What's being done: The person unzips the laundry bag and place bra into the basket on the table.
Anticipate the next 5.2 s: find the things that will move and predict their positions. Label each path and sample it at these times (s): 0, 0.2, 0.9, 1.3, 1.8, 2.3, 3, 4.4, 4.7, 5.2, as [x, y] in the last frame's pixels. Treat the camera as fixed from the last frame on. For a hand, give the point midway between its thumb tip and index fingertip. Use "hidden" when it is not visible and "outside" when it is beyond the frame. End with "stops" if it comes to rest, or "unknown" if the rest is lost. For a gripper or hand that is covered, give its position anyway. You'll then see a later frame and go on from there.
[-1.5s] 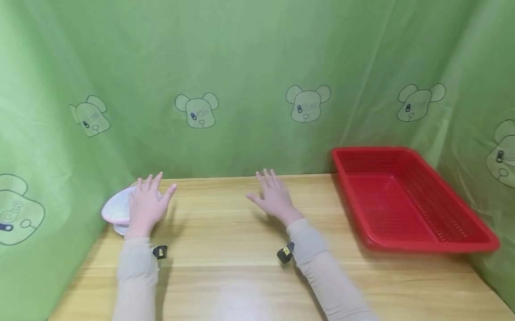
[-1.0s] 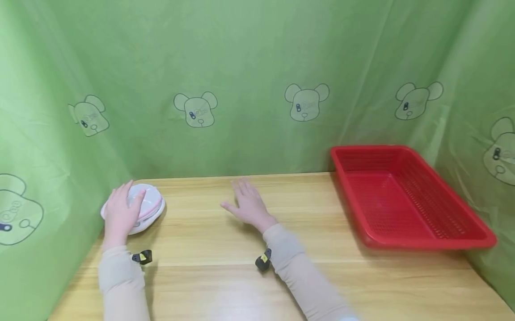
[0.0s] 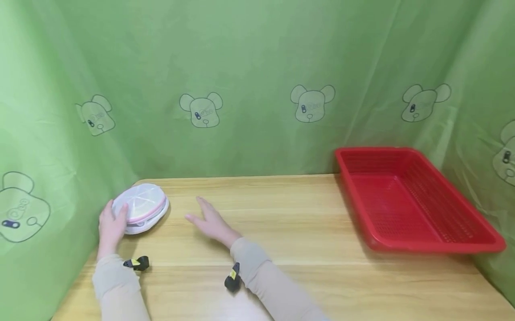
round white mesh laundry bag with pink zipper: [141, 207] [141, 207] [152, 206] [158, 205] [167, 203] [176, 204] [192, 205] [237, 210] [245, 212] [252, 214]
left hand: [131, 201] [133, 202] [148, 204] [155, 203] [164, 205] [171, 206] [189, 207] [230, 212] [236, 213] [242, 200]
right hand: [206, 203] [202, 203] [197, 206] [197, 205] [200, 205] [211, 206] [227, 205] [272, 208] [280, 211] [289, 212]

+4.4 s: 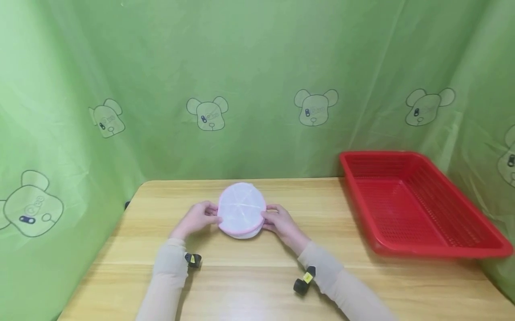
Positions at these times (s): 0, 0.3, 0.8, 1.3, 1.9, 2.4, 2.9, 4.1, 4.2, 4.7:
round white mesh laundry bag with pink zipper: [241, 210] [248, 213] [256, 215] [257, 215] [260, 218] stops
left hand: [234, 213] [240, 214] [246, 202] [250, 201] [249, 215] [249, 215] [250, 193] [258, 195] stops
right hand: [276, 210] [284, 213] [293, 214] [293, 210] [293, 205] [295, 205] stops

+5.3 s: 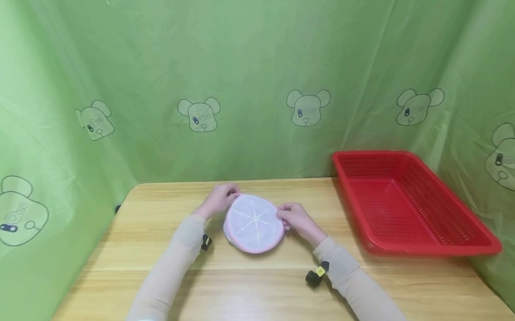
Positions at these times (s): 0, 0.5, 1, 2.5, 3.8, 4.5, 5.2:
left hand: [253, 194] [248, 196] [246, 195] [241, 202] [240, 204] [244, 198] [251, 194]

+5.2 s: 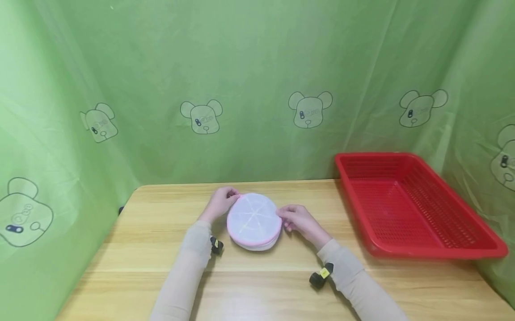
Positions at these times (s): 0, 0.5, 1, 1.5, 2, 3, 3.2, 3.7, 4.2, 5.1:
left hand: [253, 195] [255, 194] [253, 195] [249, 197] [244, 200] [240, 205] [240, 206] [239, 207] [241, 207] [245, 201]

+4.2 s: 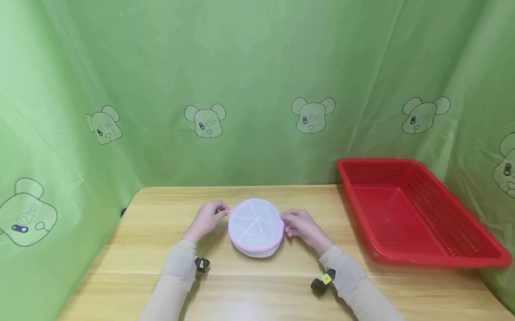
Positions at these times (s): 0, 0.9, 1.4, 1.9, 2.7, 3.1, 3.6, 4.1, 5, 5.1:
left hand: [242, 210] [246, 205] [251, 202] [250, 202] [246, 205] [244, 208] [241, 210] stops

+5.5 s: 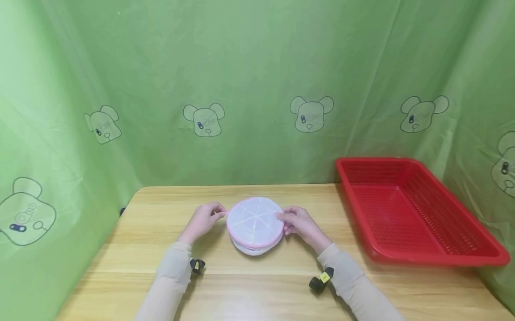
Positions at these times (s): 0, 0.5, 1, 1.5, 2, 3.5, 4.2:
left hand: [239, 212] [242, 208] [246, 203] [245, 203] [244, 205] [239, 210] [239, 212]

